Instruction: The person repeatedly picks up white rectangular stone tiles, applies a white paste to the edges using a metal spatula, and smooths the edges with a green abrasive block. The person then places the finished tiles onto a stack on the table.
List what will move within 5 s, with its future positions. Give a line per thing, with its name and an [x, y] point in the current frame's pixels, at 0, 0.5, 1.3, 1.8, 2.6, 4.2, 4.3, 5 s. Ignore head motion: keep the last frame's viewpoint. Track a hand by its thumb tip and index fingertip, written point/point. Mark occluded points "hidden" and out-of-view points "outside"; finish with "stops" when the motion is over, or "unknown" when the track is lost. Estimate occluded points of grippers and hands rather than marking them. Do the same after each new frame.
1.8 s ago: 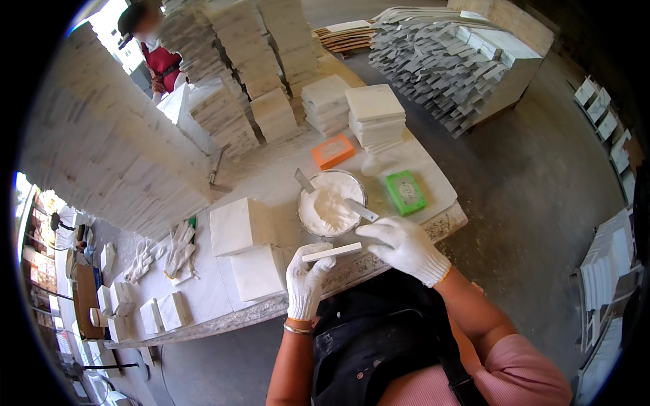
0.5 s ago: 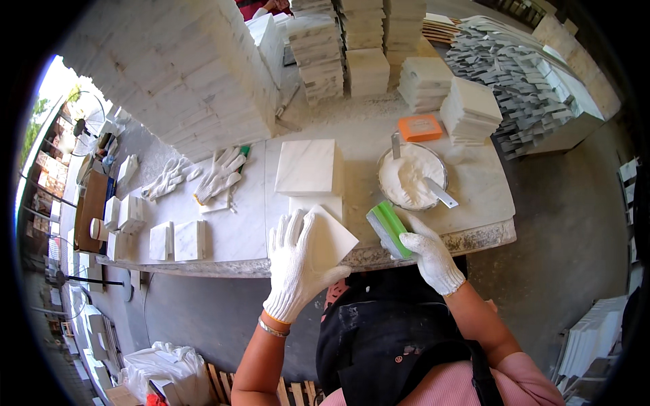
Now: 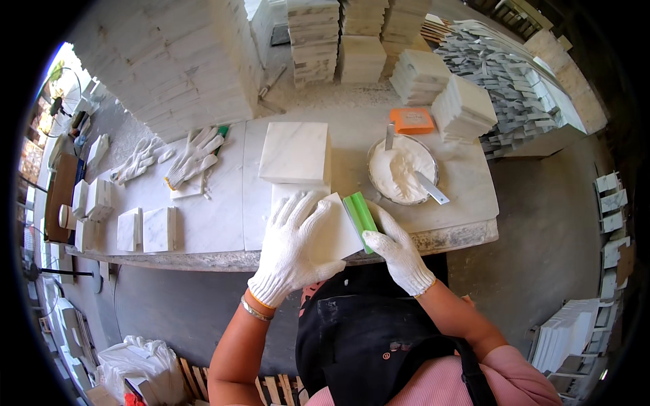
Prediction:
white square stone tile: [333, 229] [332, 229] [329, 230] [326, 230] [330, 229] [325, 228] [327, 228] [364, 248]
green abrasive block: [361, 221] [356, 213] [365, 228] [361, 240] [363, 225] [472, 189] [474, 191] [476, 192]
left hand: [332, 260]/[326, 207] [333, 260]/[326, 206] [334, 260]/[326, 204] [336, 260]/[327, 202] [333, 259]/[325, 203] [340, 252]/[327, 195] [340, 253]/[329, 197] [368, 281]/[356, 217]
right hand: [369, 237]/[364, 203] [363, 237]/[366, 196] [370, 245]/[367, 209] [367, 265]/[369, 213] [366, 241]/[366, 199] [473, 196]/[480, 179] [475, 199]/[481, 181] [414, 275]/[408, 268]

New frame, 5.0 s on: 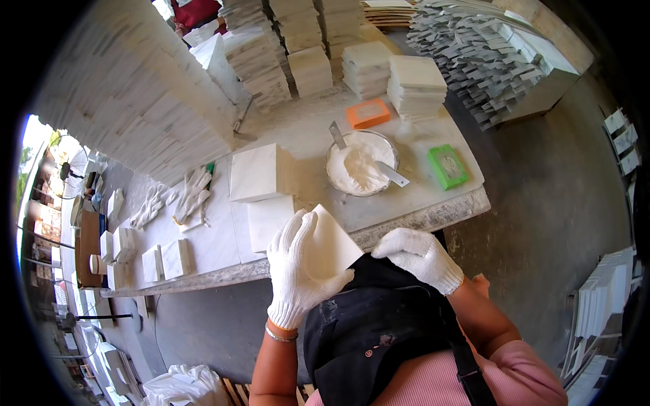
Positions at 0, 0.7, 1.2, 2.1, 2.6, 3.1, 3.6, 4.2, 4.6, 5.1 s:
white square stone tile: [329, 244] [346, 255] [347, 259] [355, 224] [354, 220] [353, 214] [357, 217] [239, 233] [226, 197] [260, 160]
metal spatula: [392, 174] [392, 174] [392, 174] [392, 174] [391, 174] [382, 171] [385, 163] [378, 144] hidden hidden
left hand: [344, 274]/[313, 217] [361, 284]/[328, 229] [362, 288]/[339, 237] [352, 234]/[352, 220] [355, 230]/[353, 218] [355, 225]/[351, 213] [356, 226]/[355, 215] [245, 238]/[266, 231] [220, 201]/[226, 186] [245, 166]/[253, 163]
right hand: [387, 262]/[376, 256] [392, 229]/[376, 224] [377, 269]/[360, 235] [401, 213]/[399, 194] [409, 184]/[412, 175] [387, 176]/[384, 168] [407, 175]/[398, 166] [386, 147]/[382, 137] [334, 111]/[330, 109] [241, 100]/[244, 120]

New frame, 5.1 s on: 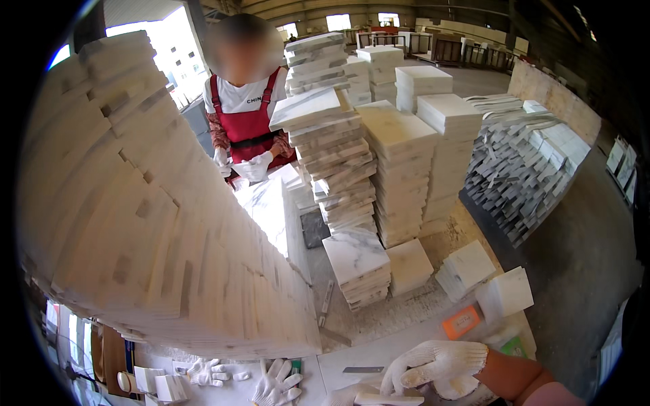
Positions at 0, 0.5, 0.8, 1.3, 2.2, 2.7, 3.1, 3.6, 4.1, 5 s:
left hand: outside/[379, 397] [365, 405]/[363, 393] [348, 402]/[344, 391] [343, 398]/[341, 390] [343, 396]/[340, 387] [335, 394]/[331, 388] [335, 400]/[331, 391] outside/[330, 397] unknown
right hand: [402, 385]/[397, 393] [375, 397]/[363, 401] [385, 399]/[378, 403] [380, 394]/[375, 397] [376, 391]/[369, 391] [394, 381]/[391, 387] [400, 365]/[389, 373] [422, 375]/[404, 373] [422, 370]/[422, 375] [420, 366]/[423, 379]

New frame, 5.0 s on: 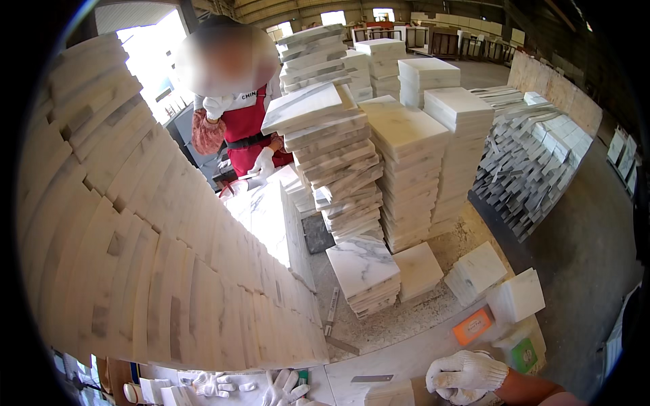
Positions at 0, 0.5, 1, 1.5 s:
right hand: [432, 380]/[435, 391] [433, 384]/[429, 390] [440, 401]/[431, 395] outside

